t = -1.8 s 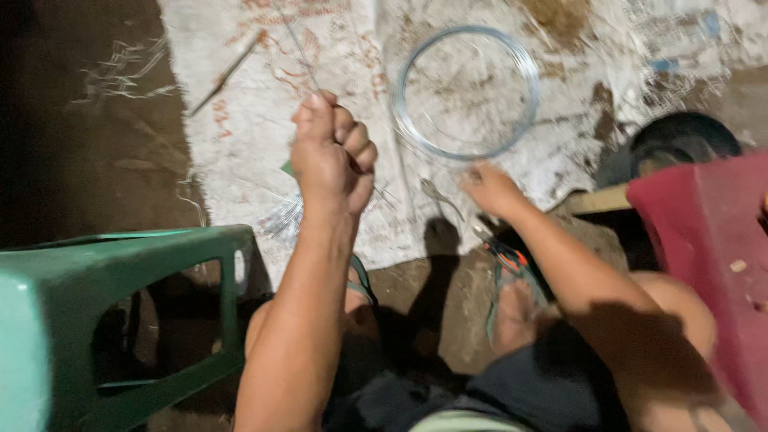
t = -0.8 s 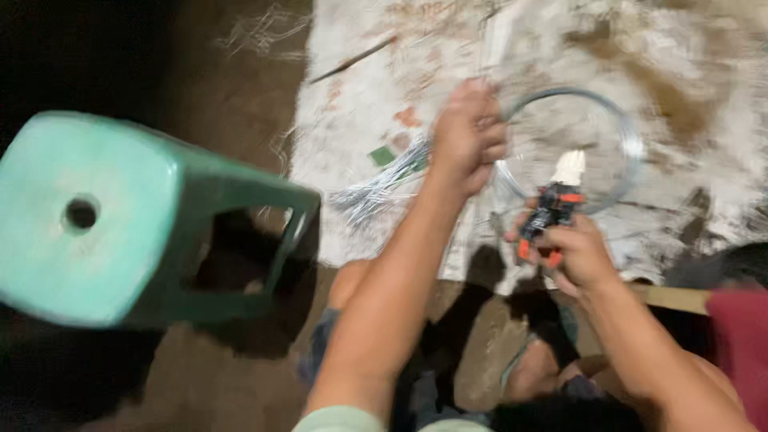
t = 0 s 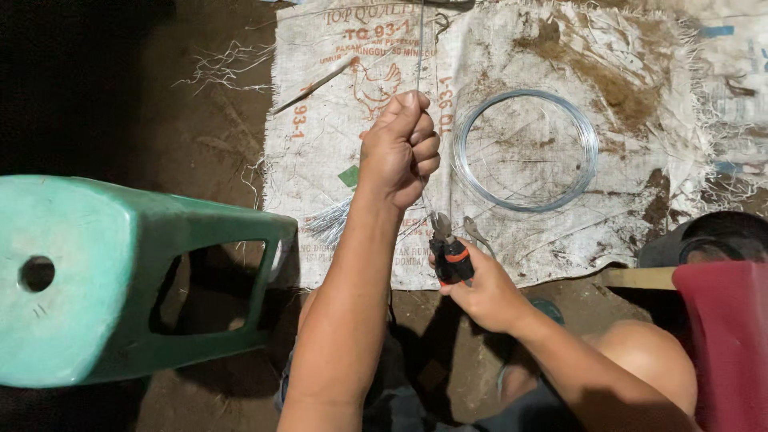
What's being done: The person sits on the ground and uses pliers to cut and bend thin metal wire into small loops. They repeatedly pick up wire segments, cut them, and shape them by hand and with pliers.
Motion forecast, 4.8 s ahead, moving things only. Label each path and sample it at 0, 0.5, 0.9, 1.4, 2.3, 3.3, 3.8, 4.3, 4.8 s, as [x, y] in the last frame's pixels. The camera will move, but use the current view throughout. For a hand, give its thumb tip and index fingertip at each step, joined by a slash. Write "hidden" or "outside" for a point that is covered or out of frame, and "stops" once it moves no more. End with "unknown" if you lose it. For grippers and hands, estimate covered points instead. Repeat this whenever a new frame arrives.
black and orange wire cutters: [449, 251] [450, 255] [450, 254] [450, 257] hidden [549, 303] stops
gray metal pliers: [476, 235] [476, 235] [476, 235] [476, 235] [476, 235] [476, 235] [476, 235] [476, 235] [491, 241]
thin wire with twisted loop: [419, 88] [422, 92] [423, 91] [422, 93] [492, 143] [508, 196] [502, 192] [453, 128] [426, 114]
left hand: [413, 95]/[423, 107] [413, 99]/[425, 109] [413, 99]/[426, 109] [413, 101]/[425, 112] [480, 158]/[481, 165] [493, 203]/[498, 193] [500, 199]/[506, 186] [444, 133]/[445, 129] [416, 120]/[415, 117]
right hand: [448, 286]/[437, 261] [452, 285]/[441, 269] [453, 284]/[442, 269] [450, 285]/[447, 274] [522, 236]/[526, 235] [592, 174]/[602, 142] [527, 187]/[528, 166] [489, 243]/[501, 234] [489, 270]/[497, 261]

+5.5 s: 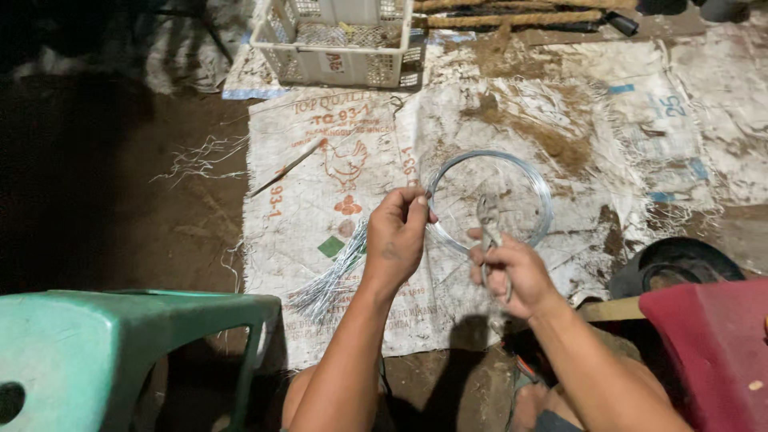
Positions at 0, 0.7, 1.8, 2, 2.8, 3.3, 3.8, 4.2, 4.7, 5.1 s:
gray metal pliers: [492, 240] [483, 240] [489, 261] [491, 263] [487, 258] [486, 258] [482, 246] [475, 235] [471, 242] [469, 243]
thin wire with twisted loop: [427, 197] [464, 231] [475, 250] [477, 252] [470, 249] [470, 250] [461, 241] [444, 222] stops
left hand: [424, 197]/[431, 195] [455, 246]/[464, 232] [462, 270]/[469, 256] [463, 271]/[473, 255] [459, 268]/[465, 253] [458, 268]/[466, 252] [451, 246]/[454, 239] [442, 227]/[437, 224] [447, 237]/[445, 232] [444, 232]/[445, 227]
right hand: [489, 253]/[472, 233] [487, 270]/[477, 221] [491, 273]/[479, 238] [491, 268]/[483, 236] [492, 266]/[478, 231] [491, 267]/[476, 232] [491, 257]/[475, 219] [472, 278]/[456, 236] [478, 278]/[466, 224] [478, 279]/[461, 228]

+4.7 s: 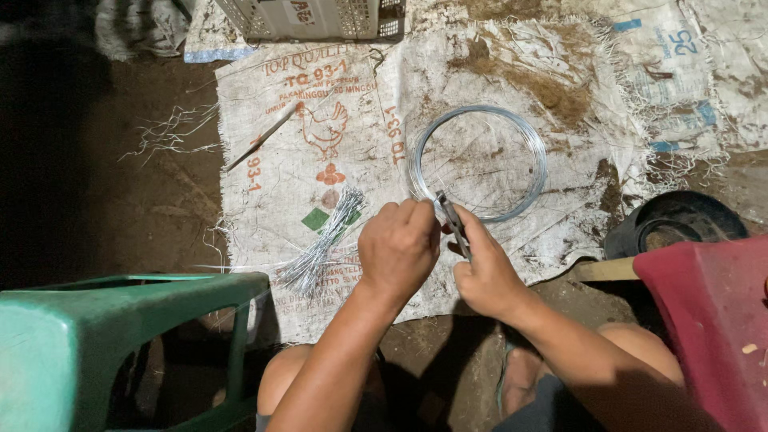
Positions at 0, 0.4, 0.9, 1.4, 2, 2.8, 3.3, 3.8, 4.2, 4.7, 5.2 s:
gray metal pliers: [455, 224] [450, 226] [448, 222] [457, 231] [464, 244] [463, 239] [457, 230] [457, 233] [461, 237] [436, 235] [465, 202]
thin wire with twisted loop: [434, 208] [434, 204] [436, 206] [443, 220] [448, 236] [451, 237] [442, 214] [445, 223] [450, 230] [424, 232] [385, 217]
left hand: [430, 219]/[428, 214] [427, 214]/[428, 208] [427, 215]/[430, 211] [436, 231]/[440, 223] [439, 241]/[443, 233] [442, 245]/[446, 237] [433, 225]/[434, 217] [432, 237]/[441, 221] [438, 244]/[445, 225] [420, 244]/[431, 227] [382, 227]/[379, 214]
right hand: [465, 261]/[451, 205] [464, 262]/[447, 209] [464, 256]/[447, 211] [467, 258]/[448, 207] [471, 257]/[450, 217] [468, 241]/[461, 217] [469, 240]/[456, 198] [461, 241]/[455, 203] [458, 238]/[455, 210] [452, 240]/[445, 217] [467, 244]/[480, 181]

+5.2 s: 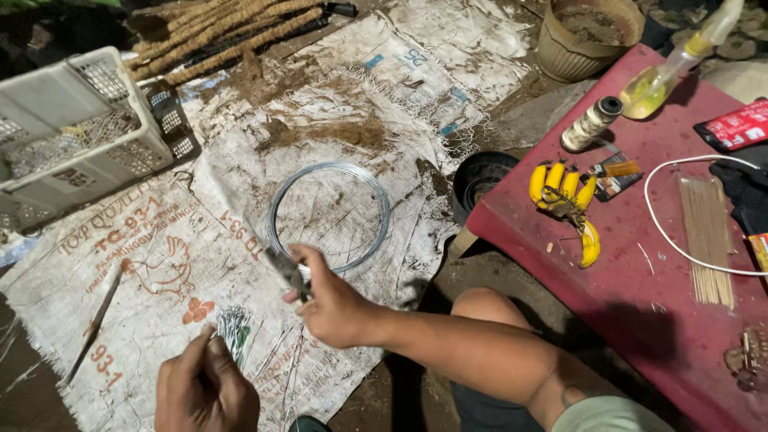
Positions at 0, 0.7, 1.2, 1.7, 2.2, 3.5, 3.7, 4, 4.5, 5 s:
gray metal pliers: [292, 274] [319, 254] [332, 248] [326, 273] [318, 275] [311, 277] [311, 277] [305, 273] [311, 274] [307, 280]
thin wire with twisted loop: [216, 332] [271, 303] [290, 290] [258, 269] [288, 273] [295, 280] [294, 280] [290, 276] [290, 280] [275, 276]
left hand: [217, 345]/[208, 334] [269, 308]/[267, 297] [285, 299]/[286, 291] [258, 280]/[264, 269] [277, 277]/[286, 274] [287, 287]/[296, 285] [285, 287]/[295, 285] [283, 285]/[290, 281] [281, 290]/[285, 291] [270, 281]/[271, 281]
right hand: [313, 308]/[296, 250] [329, 278]/[307, 254] [342, 274]/[311, 243] [335, 297]/[303, 270] [332, 295]/[298, 260] [327, 281]/[291, 260] [325, 281]/[293, 260] [318, 279]/[289, 259] [330, 283]/[289, 263] [327, 296]/[293, 270]

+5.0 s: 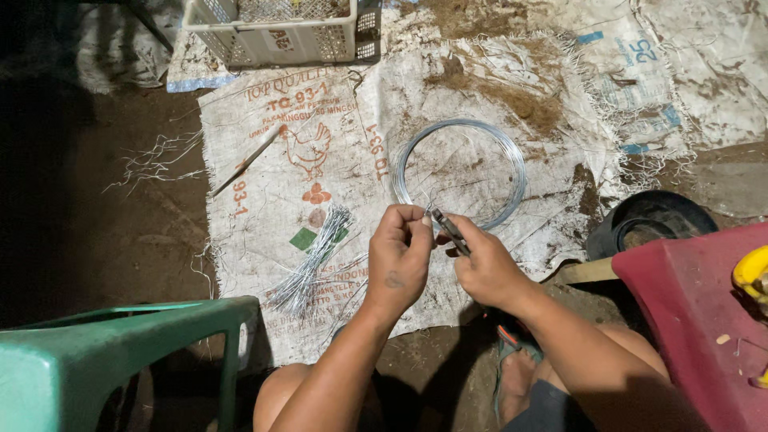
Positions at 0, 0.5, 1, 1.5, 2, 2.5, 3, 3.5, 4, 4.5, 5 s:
gray metal pliers: [451, 233] [446, 231] [447, 229] [439, 229] [444, 249] [439, 257] [435, 265] stops
thin wire with twisted loop: [428, 215] [434, 221] [433, 220] [426, 218] [392, 192] [388, 239] [368, 257] [345, 273] [345, 273] [289, 175] [291, 173]
left hand: [427, 220]/[426, 219] [433, 228]/[429, 223] [435, 231]/[430, 224] [425, 225]/[422, 218] [388, 199]/[394, 201] [362, 197]/[374, 201] [302, 183]/[317, 188] [249, 190]/[270, 193] [263, 193]/[281, 195] [284, 182]/[295, 192] [292, 182]/[297, 189]
right hand: [462, 257]/[443, 217] [460, 254]/[446, 214] [453, 245]/[448, 213] [446, 243]/[440, 207] [441, 262]/[450, 245] [411, 264]/[402, 269] [407, 306]/[397, 312] [391, 331]/[383, 343] [388, 337]/[378, 346] [399, 307]/[392, 269] [498, 221]/[497, 219]

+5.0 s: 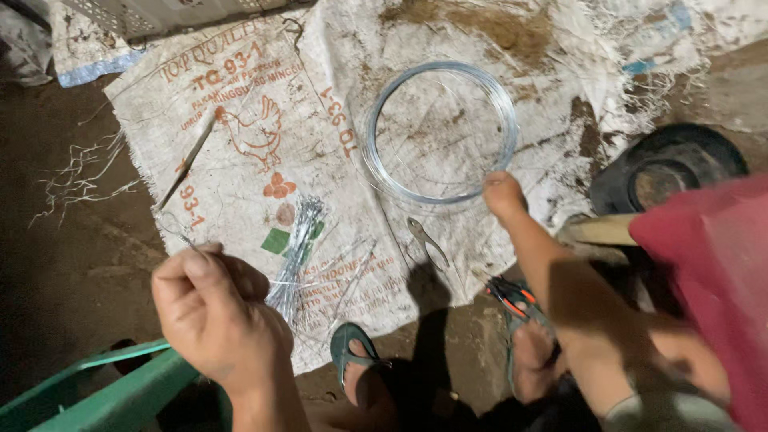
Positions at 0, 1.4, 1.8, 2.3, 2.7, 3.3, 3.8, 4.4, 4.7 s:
thin wire with twisted loop: [192, 246] [270, 248] [294, 262] [474, 285] [295, 271] [457, 286] [329, 324] [361, 244] [459, 261]
thin plain wire strand: [462, 206] [512, 62] [591, 47] [525, 228] [517, 191] [447, 276] [369, 327] [396, 264] [453, 263]
left hand: [197, 261]/[209, 265] [266, 260]/[279, 258] [297, 271]/[311, 262] [467, 291]/[480, 276] [298, 272]/[289, 268] [436, 292]/[444, 259] [261, 274]/[180, 241] [365, 253]/[373, 240] [450, 272]/[447, 259]
right hand: [485, 184]/[484, 179] [516, 33]/[522, 32] [616, 20]/[625, 19] [534, 205]/[541, 212] [709, 137]/[720, 133] [444, 270]/[422, 254] [449, 335]/[447, 332] [423, 283]/[405, 255] [456, 277]/[433, 250]

